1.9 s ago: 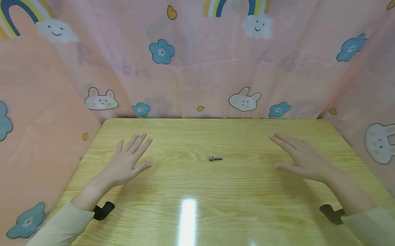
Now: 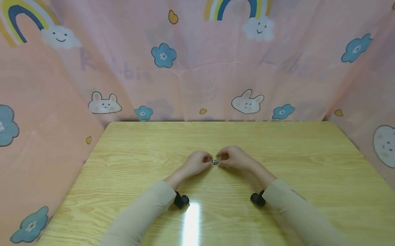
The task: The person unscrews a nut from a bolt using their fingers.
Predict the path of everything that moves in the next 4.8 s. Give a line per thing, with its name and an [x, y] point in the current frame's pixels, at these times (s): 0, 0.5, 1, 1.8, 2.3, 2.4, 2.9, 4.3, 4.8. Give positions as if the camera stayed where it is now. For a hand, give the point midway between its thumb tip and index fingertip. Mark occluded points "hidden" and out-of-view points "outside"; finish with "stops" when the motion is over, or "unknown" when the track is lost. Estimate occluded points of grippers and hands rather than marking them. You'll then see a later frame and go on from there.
silver metal bolt: [217, 162] [216, 162] [217, 162] [214, 160] [212, 161] [215, 160] [216, 160] [209, 160] [208, 160]
right hand: [223, 160] [221, 163] [221, 165] [219, 157] [218, 157] stops

